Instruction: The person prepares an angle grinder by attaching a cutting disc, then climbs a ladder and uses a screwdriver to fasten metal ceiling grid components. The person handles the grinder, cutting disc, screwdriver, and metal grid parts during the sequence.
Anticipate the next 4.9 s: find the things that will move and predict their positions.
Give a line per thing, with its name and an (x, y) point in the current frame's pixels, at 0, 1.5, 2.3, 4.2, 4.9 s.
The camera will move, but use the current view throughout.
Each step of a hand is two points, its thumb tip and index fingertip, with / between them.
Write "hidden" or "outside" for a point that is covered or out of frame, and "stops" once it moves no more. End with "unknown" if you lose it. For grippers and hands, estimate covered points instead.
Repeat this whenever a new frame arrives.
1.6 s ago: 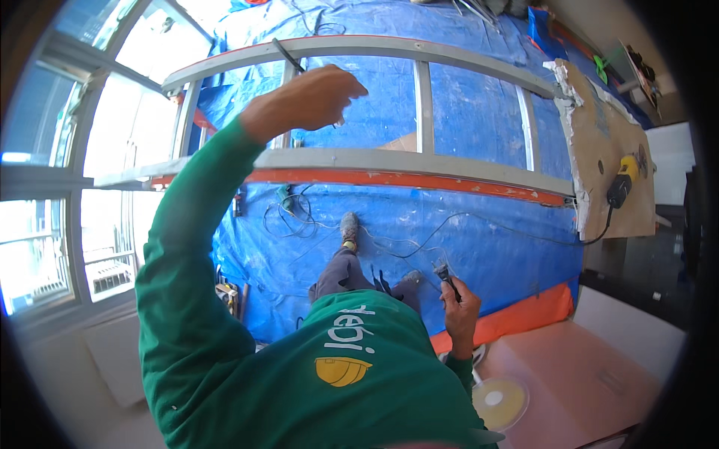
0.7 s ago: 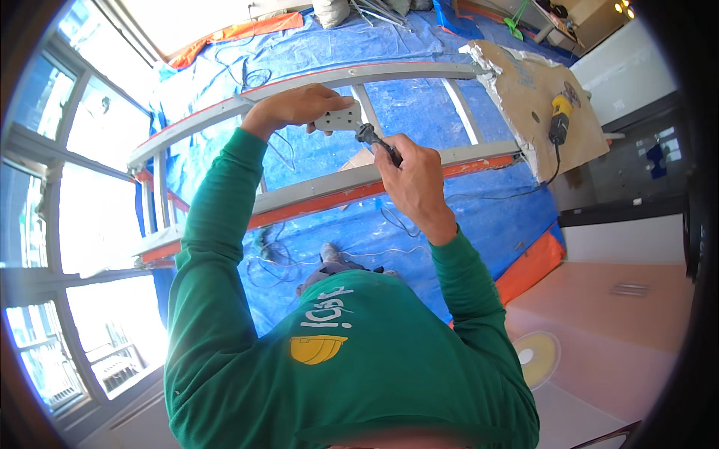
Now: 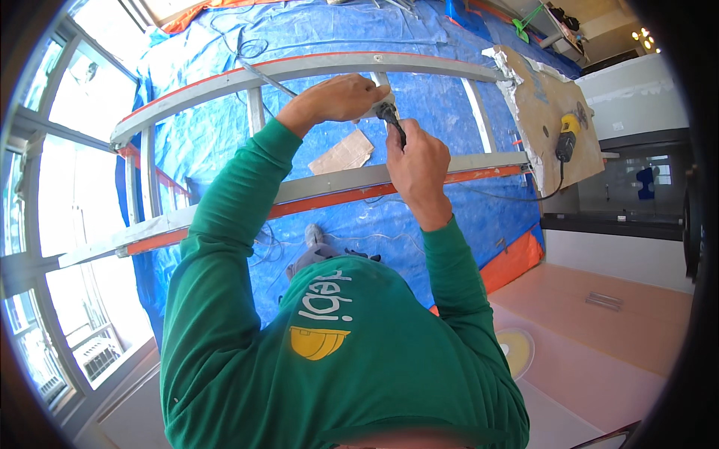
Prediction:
yellow and black screwdriver: hidden hidden hidden (161, 350) (120, 204)
left hand: (377, 96)/(377, 98) (304, 378)/(301, 377) (241, 399)/(245, 398) (146, 352)/(156, 350) (94, 286)/(102, 280)
right hand: (391, 130)/(400, 136) (401, 90)/(424, 82) (252, 351)/(248, 333) (162, 351)/(159, 341) (119, 206)/(119, 199)

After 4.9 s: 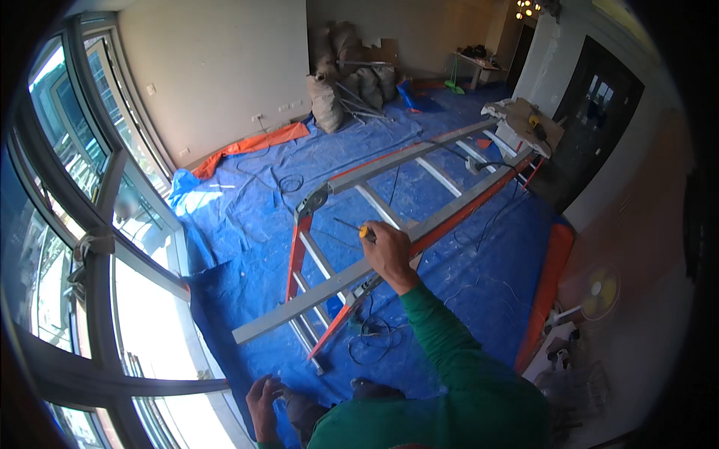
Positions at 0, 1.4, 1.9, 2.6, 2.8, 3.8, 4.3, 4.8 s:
yellow and black screwdriver: (365, 232) (414, 221) (407, 226) (395, 234) (394, 235) hidden hidden hidden
left hand: (268, 378)/(272, 375) (261, 207)/(270, 200) (379, 178)/(370, 169) (373, 189)/(370, 175) (372, 189)/(370, 175) (367, 193)/(375, 182) outside unknown
right hand: (362, 235)/(366, 227) (413, 232)/(428, 222) (410, 240)/(412, 237) (395, 243)/(404, 236) (394, 245)/(403, 238) (390, 264)/(396, 258) (387, 262)/(396, 258) (387, 274)/(394, 272)

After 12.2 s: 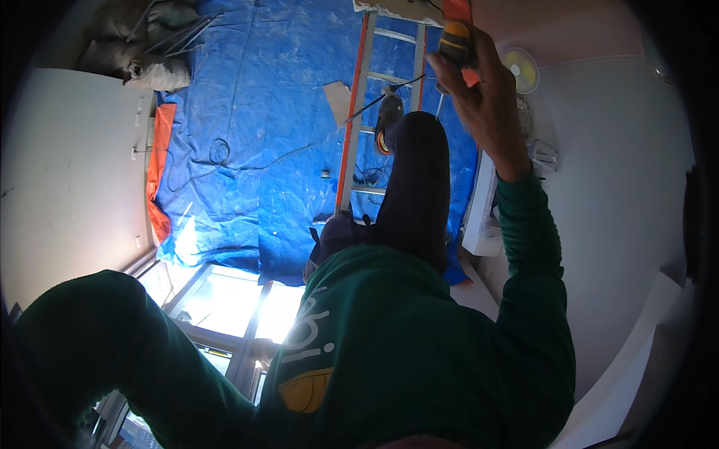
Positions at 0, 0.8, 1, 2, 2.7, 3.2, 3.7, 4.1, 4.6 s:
yellow and black screwdriver: (455, 40) (376, 103) (355, 83) hidden hidden hidden hidden hidden hidden
right hand: (430, 61)/(447, 23) (388, 126)/(389, 102) (374, 101)/(373, 76) (348, 57)/(350, 38) (334, 65)/(336, 49) (338, 66)/(342, 49) (337, 67)/(338, 48) (338, 66)/(339, 47) (346, 62)/(347, 44)

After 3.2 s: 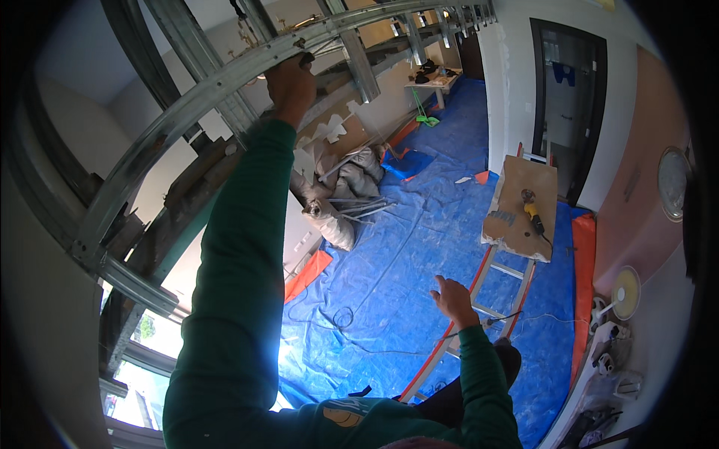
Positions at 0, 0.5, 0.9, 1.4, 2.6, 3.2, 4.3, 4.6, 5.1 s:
left hand: (307, 65)/(304, 55) (306, 66)/(303, 56) (302, 69)/(296, 54) (302, 62)/(288, 50) (295, 59)/(287, 54) (295, 59)/(289, 54) (299, 64)/(291, 60) (300, 63)/(284, 53) (299, 60)/(284, 55)

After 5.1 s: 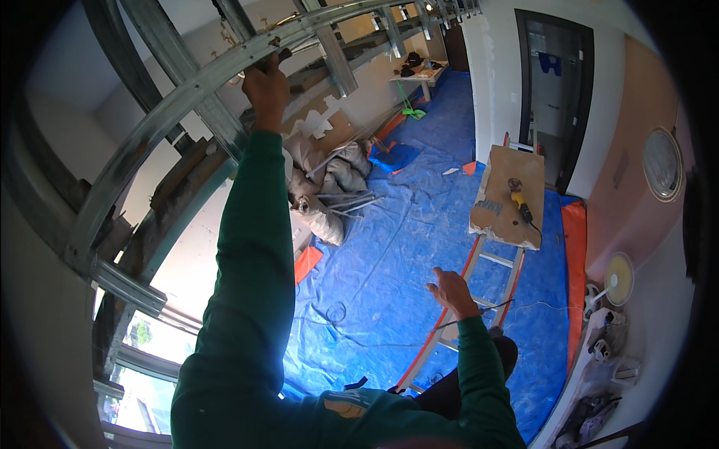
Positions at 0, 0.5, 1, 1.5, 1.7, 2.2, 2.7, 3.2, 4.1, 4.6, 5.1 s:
left hand: (276, 58)/(262, 54) (275, 62)/(272, 66) (278, 59)/(275, 59) (276, 59)/(269, 57) (276, 55)/(268, 53) (271, 51)/(274, 62) (265, 61)/(271, 63) (266, 61)/(267, 63) (270, 61)/(272, 66) (270, 55)/(274, 57) (266, 52)/(268, 50)
right hand: (427, 286)/(436, 274) (423, 286)/(430, 271) (425, 290)/(431, 277) (427, 292)/(433, 279) (428, 292)/(434, 280) (421, 298)/(428, 288) (427, 296)/(434, 286) stops

